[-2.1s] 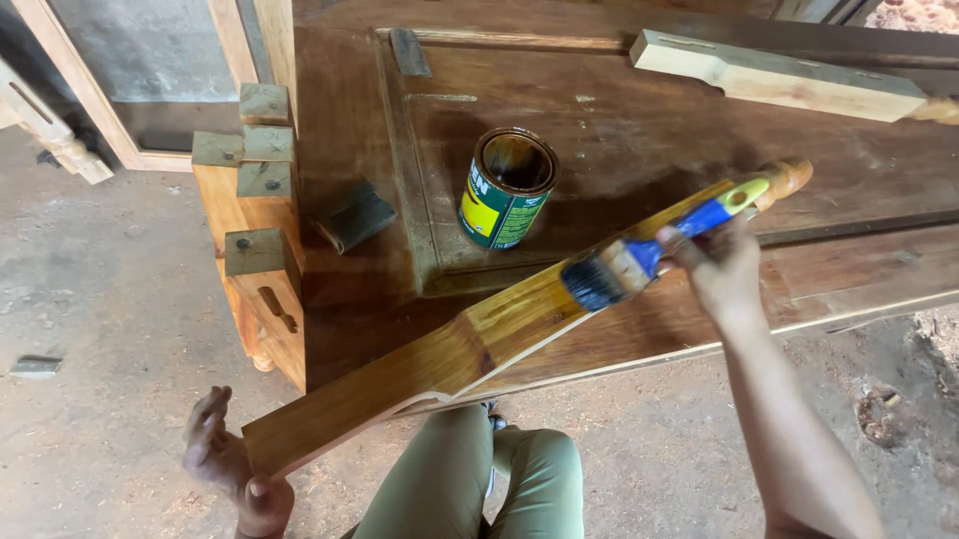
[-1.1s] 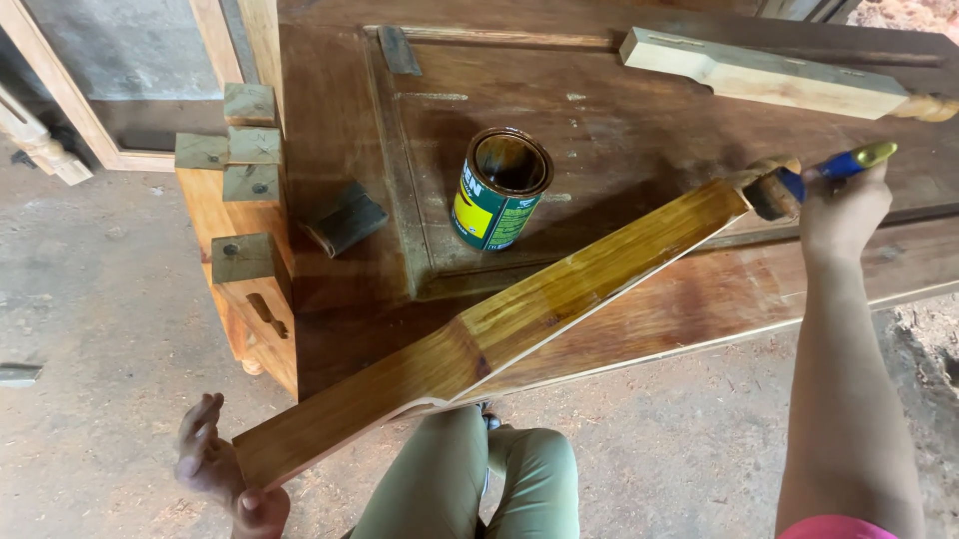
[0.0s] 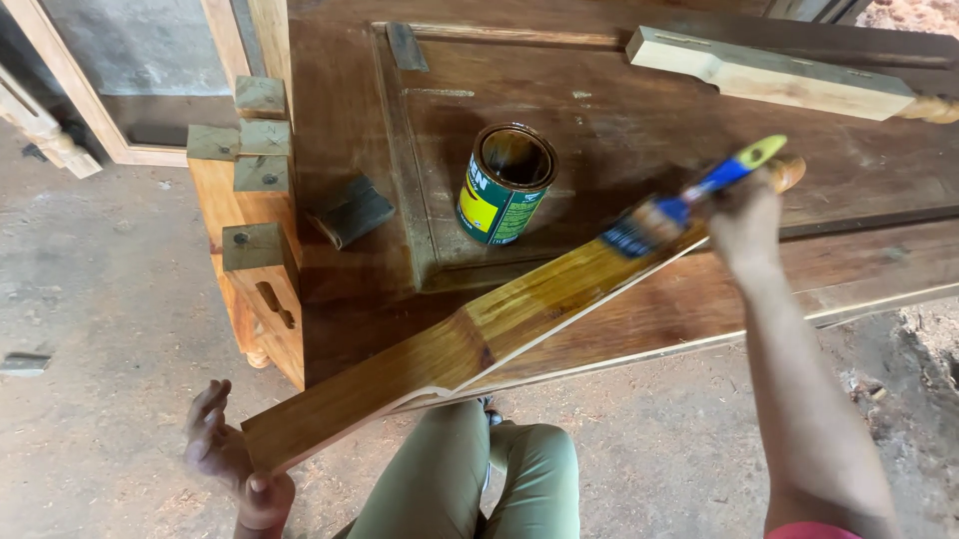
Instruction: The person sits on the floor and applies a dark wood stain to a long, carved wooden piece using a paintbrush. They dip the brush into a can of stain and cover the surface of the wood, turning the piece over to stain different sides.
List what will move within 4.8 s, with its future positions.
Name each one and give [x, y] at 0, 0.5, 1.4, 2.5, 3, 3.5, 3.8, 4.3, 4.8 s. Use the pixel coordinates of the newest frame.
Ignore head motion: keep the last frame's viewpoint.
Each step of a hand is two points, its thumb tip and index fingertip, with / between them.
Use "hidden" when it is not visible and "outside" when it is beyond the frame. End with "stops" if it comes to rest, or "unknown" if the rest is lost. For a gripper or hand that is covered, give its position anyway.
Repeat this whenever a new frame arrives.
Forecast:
blue-handled paintbrush: [689, 198] [634, 247] [749, 233] [855, 174] [802, 162] [676, 219] [573, 282] [485, 341] [353, 399]
long carved wooden leg: [527, 304] [528, 301] [548, 305] [548, 301] [543, 295] [529, 325] [510, 352] [465, 390] [431, 424]
left hand: [259, 468]/[213, 411] [259, 472]/[214, 412] [256, 472]/[213, 415] [254, 474]/[212, 416] [258, 479]/[216, 415] [256, 474]/[208, 419] [253, 482]/[202, 424] [246, 482]/[185, 435] [190, 534]/[174, 450]
right hand: [691, 193]/[707, 181] [632, 247]/[632, 238] [758, 215]/[781, 216] [864, 177]/[934, 147] [803, 154]/[850, 147] [662, 212]/[690, 206] [556, 267]/[578, 273] [485, 318]/[528, 314] [354, 365]/[392, 350]

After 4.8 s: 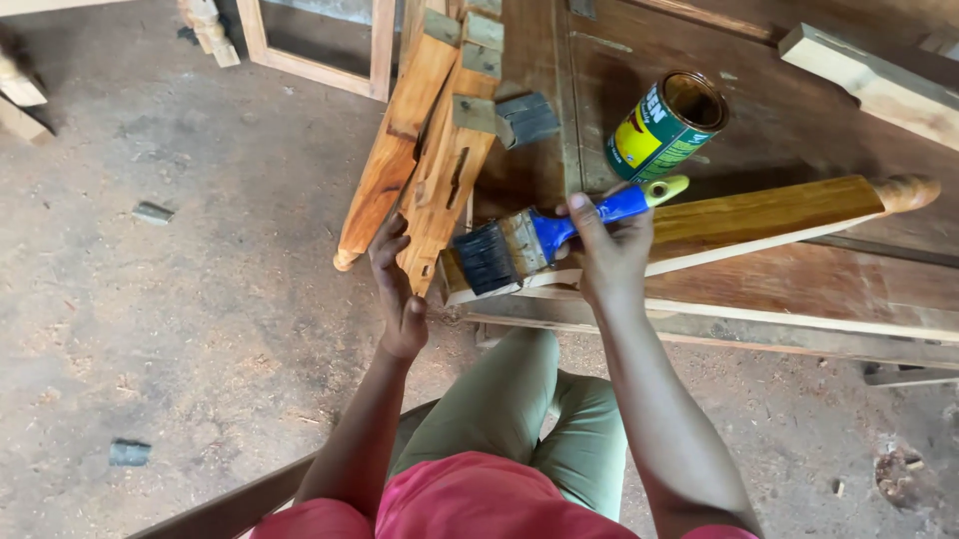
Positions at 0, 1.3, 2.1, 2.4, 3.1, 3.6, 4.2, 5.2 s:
blue-handled paintbrush: [562, 231] [617, 220] [681, 203] [543, 231] [721, 162] [713, 172] [568, 236] [751, 176]
long carved wooden leg: [667, 234] [675, 229] [675, 229] [675, 229] [675, 229] [675, 229] [675, 229] [683, 212]
left hand: [425, 294]/[410, 237] [383, 256]/[382, 259] [378, 253]/[386, 255] [361, 269]/[379, 285] [457, 314]/[411, 247] [459, 308]/[396, 236] [459, 313]/[391, 254] [459, 297]/[426, 249]
right hand: [578, 199]/[605, 199] [624, 187]/[651, 175] [667, 180]/[699, 167] [515, 228]/[543, 212] [700, 141]/[736, 129] [720, 143]/[758, 137] [567, 221]/[577, 220] [767, 150]/[794, 151]

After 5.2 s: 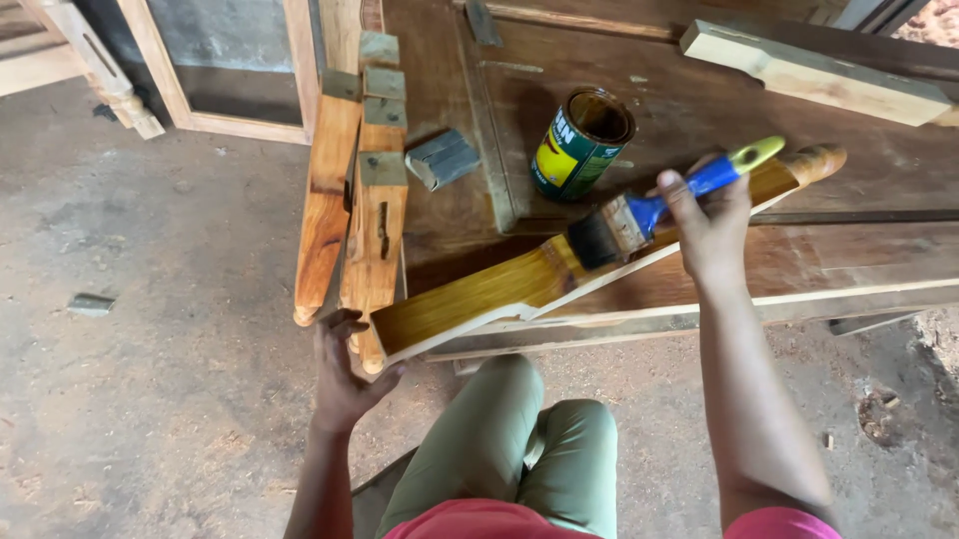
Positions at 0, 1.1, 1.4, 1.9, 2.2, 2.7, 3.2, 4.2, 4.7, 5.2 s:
blue-handled paintbrush: [664, 202] [902, 131] [819, 170] [792, 154] [791, 166] [815, 210] [865, 286] [839, 224] [820, 218] [825, 65]
long carved wooden leg: [599, 258] [614, 230] [593, 254] [591, 257] [591, 261] [578, 287] [585, 297] [584, 277] [585, 258] [582, 255]
left hand: [404, 362]/[361, 323] [395, 361]/[355, 318] [397, 356]/[363, 308] [390, 366]/[367, 316] [387, 369]/[365, 316] [338, 360]/[318, 316] [331, 350]/[310, 306] [313, 334]/[307, 321] [310, 318]/[302, 329] [329, 393]/[325, 400]
right hand: [673, 177]/[699, 174] [891, 138]/[887, 137] [808, 179]/[824, 175] [786, 157]/[790, 160] [787, 170]/[790, 175] [797, 222]/[809, 224] [832, 287]/[828, 256] [796, 231]/[826, 234] [785, 224]/[807, 225] [857, 31]/[842, 48]

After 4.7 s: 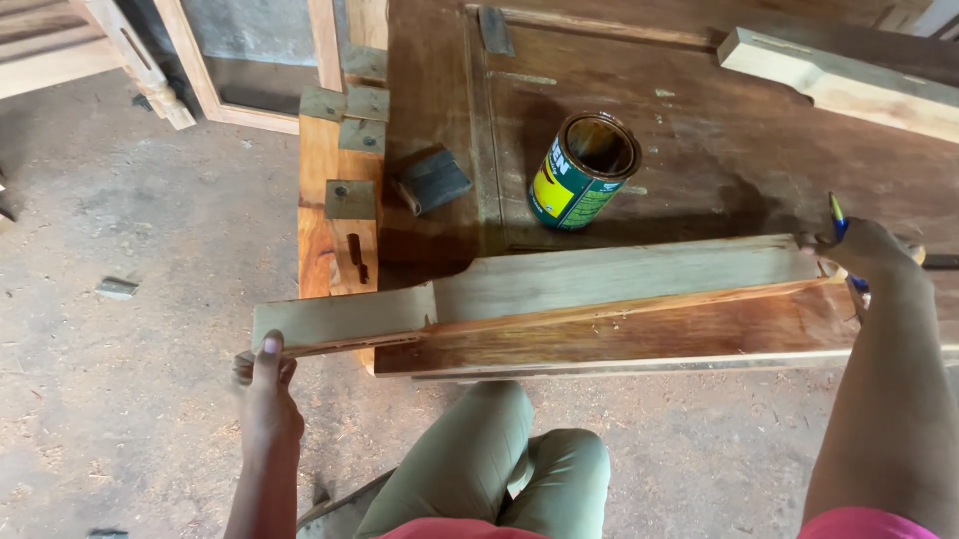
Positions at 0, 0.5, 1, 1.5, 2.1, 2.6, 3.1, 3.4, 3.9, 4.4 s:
blue-handled paintbrush: [845, 247] [847, 81] [655, 88] [611, 107] [629, 99] [626, 95] [586, 110] [577, 115] [631, 104] [649, 108]
left hand: [271, 343]/[267, 352] [309, 408]/[306, 413] [355, 467]/[344, 482] [348, 459]/[339, 471] stops
right hand: [804, 252]/[830, 254] [885, 44]/[869, 61] [663, 47]/[667, 60] [592, 122]/[599, 116] [630, 89]/[651, 76] [622, 91]/[647, 75] [591, 117]/[615, 109] [573, 121]/[598, 115] [645, 88]/[675, 77] [667, 91]/[697, 82]

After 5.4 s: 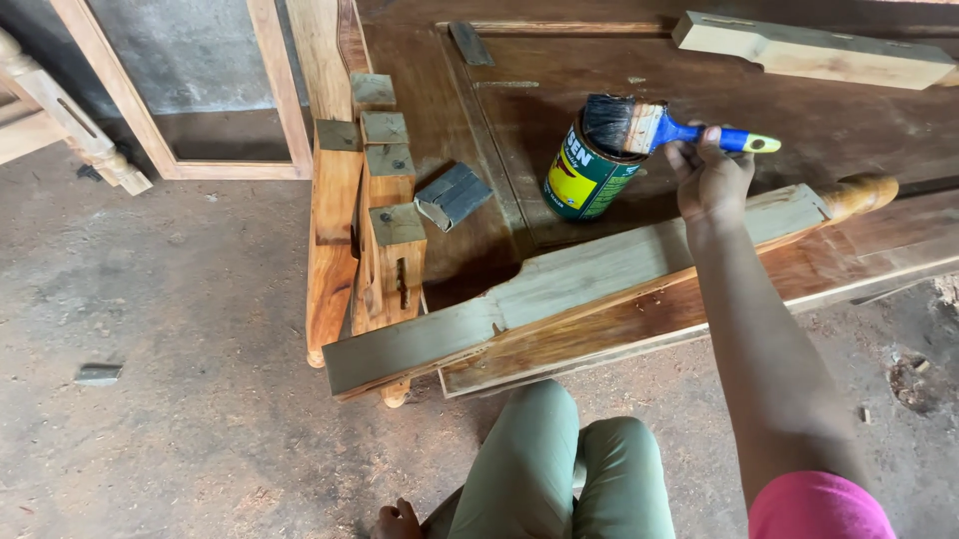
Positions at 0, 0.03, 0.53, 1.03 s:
blue-handled paintbrush: [674, 132] [676, 132] [724, 144] [723, 229]
right hand: [713, 125]/[710, 126] [715, 127]/[712, 128] [776, 161]/[759, 158] [767, 195]/[758, 198]

